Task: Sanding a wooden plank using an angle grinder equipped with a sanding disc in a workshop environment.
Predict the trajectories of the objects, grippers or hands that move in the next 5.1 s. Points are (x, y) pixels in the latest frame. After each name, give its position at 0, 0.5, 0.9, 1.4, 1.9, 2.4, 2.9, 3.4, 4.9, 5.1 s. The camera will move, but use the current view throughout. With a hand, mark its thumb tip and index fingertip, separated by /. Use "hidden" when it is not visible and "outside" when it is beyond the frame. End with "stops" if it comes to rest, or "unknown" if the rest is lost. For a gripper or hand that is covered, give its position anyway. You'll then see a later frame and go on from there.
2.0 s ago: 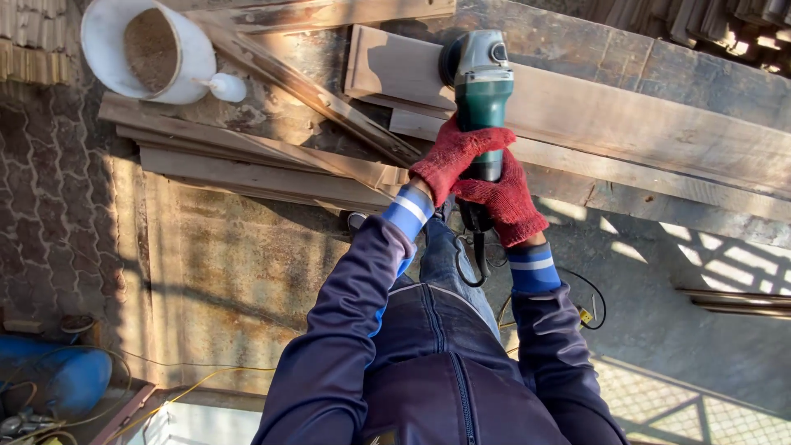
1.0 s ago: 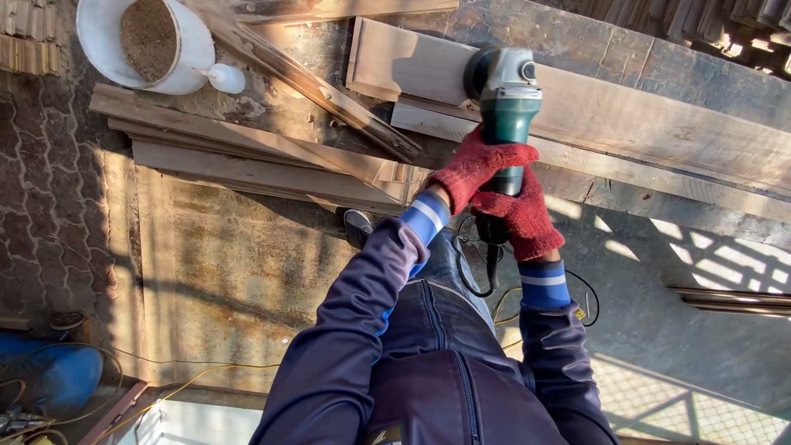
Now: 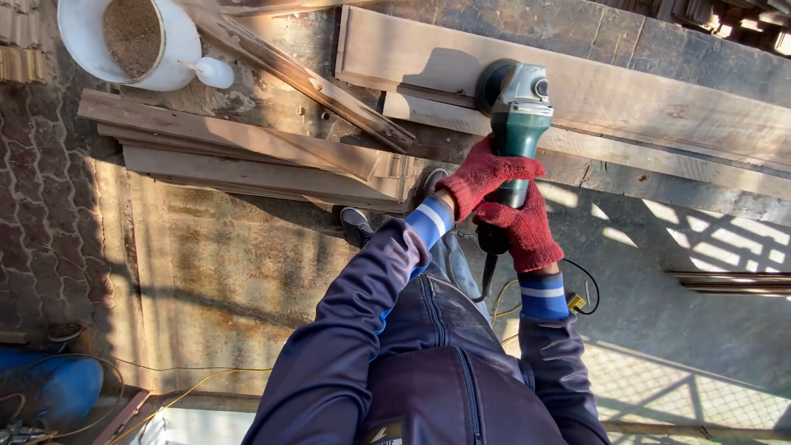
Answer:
green and silver angle grinder: (517, 136) (425, 122) (528, 136) (388, 101) (517, 104) (427, 88) (469, 83) (560, 105) (502, 82) (540, 89)
left hand: (543, 167)/(527, 145) (461, 141)/(443, 137) (556, 167)/(536, 145) (422, 122)/(406, 116) (545, 132)/(526, 112) (457, 112)/(440, 103) (501, 107)/(480, 91) (589, 138)/(568, 119) (542, 106)/(520, 89) (576, 118)/(554, 100)
right hand: (461, 207)/(492, 182) (402, 199)/(427, 157) (480, 213)/(507, 183) (373, 185)/(394, 137) (469, 181)/(497, 152) (404, 175)/(425, 133) (442, 165)/(465, 130) (513, 182)/(538, 156) (467, 174)/(489, 138) (497, 169)/(520, 144)

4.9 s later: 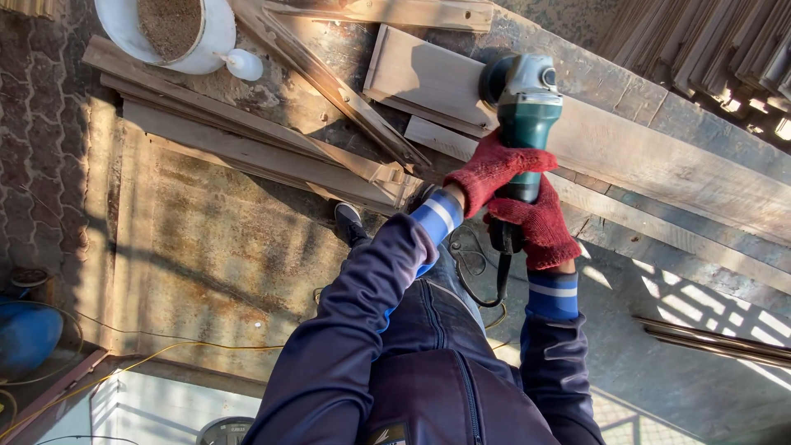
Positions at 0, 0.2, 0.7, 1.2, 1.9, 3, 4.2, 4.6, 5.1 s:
green and silver angle grinder: (525, 130) (559, 142) (540, 138) (430, 92) (545, 137) (428, 125) (465, 149) (391, 122) (488, 143)
left hand: (559, 161)/(540, 137) (587, 176)/(568, 152) (569, 174)/(552, 148) (465, 117)/(449, 100) (572, 170)/(554, 146) (461, 154)/(442, 132) (498, 177)/(482, 156) (425, 143)/(412, 129) (514, 174)/(501, 150)
right hand: (476, 212)/(502, 180) (505, 213)/(530, 191) (489, 214)/(517, 186) (406, 181)/(426, 138) (488, 212)/(516, 184) (396, 211)/(421, 165) (430, 223)/(455, 188) (372, 208)/(393, 165) (444, 223)/(470, 188)

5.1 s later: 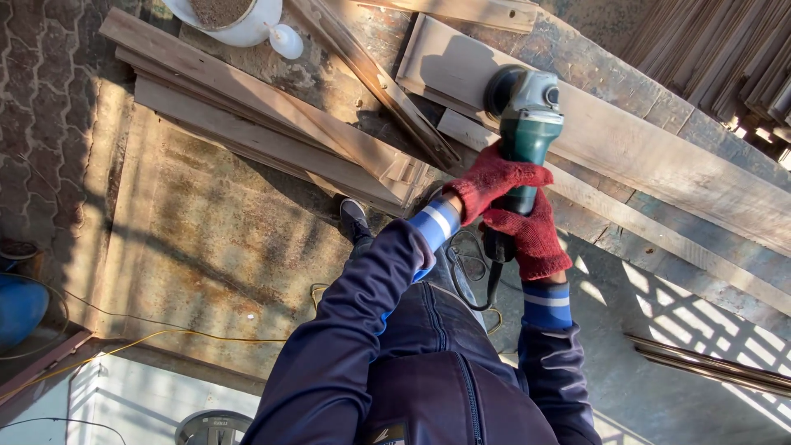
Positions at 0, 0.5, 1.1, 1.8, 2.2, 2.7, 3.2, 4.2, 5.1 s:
green and silver angle grinder: (525, 142) (455, 81) (451, 78) (501, 99) (606, 175) (520, 131) (742, 236) (709, 439) (660, 282)
wide wooden plank: (618, 142) (618, 142) (618, 142) (618, 142) (618, 142) (618, 142) (710, 103) (678, 189) (624, 163)
left hand: (549, 175)/(534, 151) (492, 106)/(473, 95) (490, 104)/(473, 90) (532, 124)/(515, 109) (633, 207)/(613, 180) (540, 149)/(518, 140) (514, 88)/(509, 53) (569, 137)/(563, 93) (411, 90)/(410, 85)
right hand: (476, 218)/(503, 186) (433, 169)/(452, 132) (430, 165)/(448, 129) (465, 183)/(487, 146) (552, 234)/(573, 216) (478, 213)/(501, 178) (654, 276)/(659, 254) (631, 432)/(648, 413) (593, 327)/(599, 295)

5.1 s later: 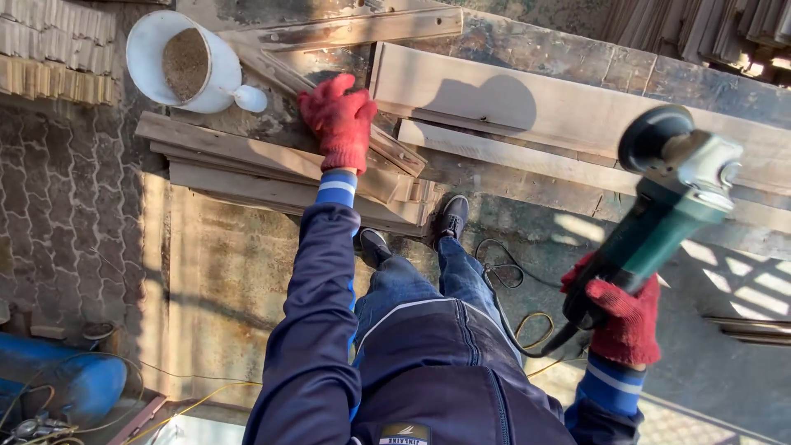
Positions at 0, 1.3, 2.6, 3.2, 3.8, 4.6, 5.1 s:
green and silver angle grinder: (653, 229) (514, 131) (500, 143) (394, 129) (391, 129) (584, 158) (433, 125)
left hand: (370, 105)/(367, 101) (539, 162)/(527, 144) (524, 168)/(512, 151) (421, 150)/(411, 141) (422, 149)/(416, 141) (605, 191)/(591, 166) (462, 150)/(448, 139)
right hand: (592, 291)/(595, 257) (468, 202)/(498, 177) (462, 212)/(491, 185) (372, 204)/(395, 164) (371, 200)/(394, 161) (524, 219)/(552, 201) (404, 201)/(430, 163)

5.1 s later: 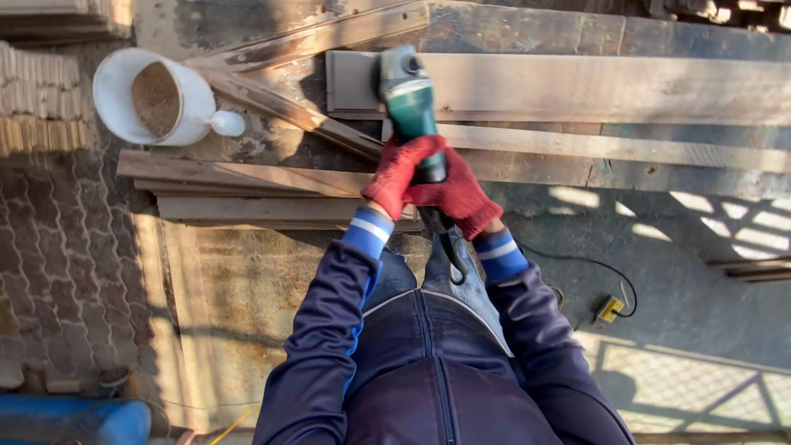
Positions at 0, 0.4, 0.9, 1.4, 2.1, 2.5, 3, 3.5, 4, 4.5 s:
green and silver angle grinder: (414, 119) (461, 114) (669, 142) (696, 142) (548, 135) (681, 117) (574, 138) (742, 141) (583, 140) (675, 128)
wide wooden plank: (581, 89) (581, 89) (618, 84) (620, 87) (605, 88) (595, 86) (616, 86) (607, 87) (621, 89) (594, 85)
left hand: (446, 139)/(430, 130) (483, 132)/(467, 126) (525, 47)/(515, 32) (474, 59)/(474, 37) (459, 58)/(455, 53) (459, 56)/(454, 53) (462, 56)/(455, 54) (461, 55)/(450, 57) (457, 58)/(455, 50) (459, 58)/(455, 50)
right hand: (398, 199)/(417, 158) (440, 190)/(461, 150) (633, 211)/(647, 175) (654, 199)/(670, 172) (530, 197)/(546, 164) (627, 176)/(647, 157) (548, 203)/(569, 170) (680, 191)/(695, 180) (557, 204)/(578, 171) (618, 185)/(641, 166)

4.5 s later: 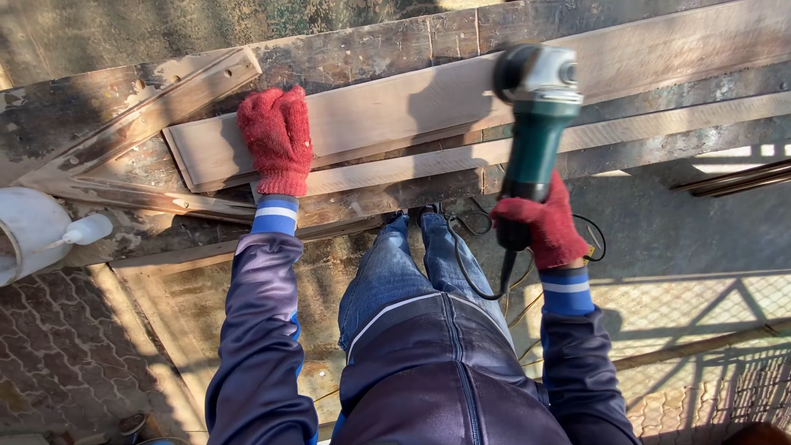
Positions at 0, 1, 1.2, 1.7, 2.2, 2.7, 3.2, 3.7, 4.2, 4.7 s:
green and silver angle grinder: (536, 138) (436, 151) (471, 143) (458, 149) (600, 122) (588, 117) (415, 171) (448, 158) (508, 150) (387, 192)
wide wooden plank: (457, 95) (473, 92) (500, 84) (490, 87) (473, 92) (471, 86) (466, 93) (473, 86) (440, 94) (437, 100)
left hand: (306, 100)/(303, 87) (306, 104)/(303, 94) (307, 103)/(304, 90) (308, 102)/(305, 92) (307, 100)/(306, 96) (305, 96)/(302, 94) (305, 93)/(298, 99) (304, 99)/(299, 94) (306, 104)/(300, 92) (272, 95)/(300, 92)
right hand: (490, 210)/(515, 181) (430, 230)/(440, 178) (446, 220)/(466, 178) (438, 228)/(455, 178) (555, 187)/(577, 162) (545, 192)/(566, 156) (410, 244)/(424, 191) (443, 236)/(451, 181) (484, 226)/(493, 189) (396, 267)/(402, 211)

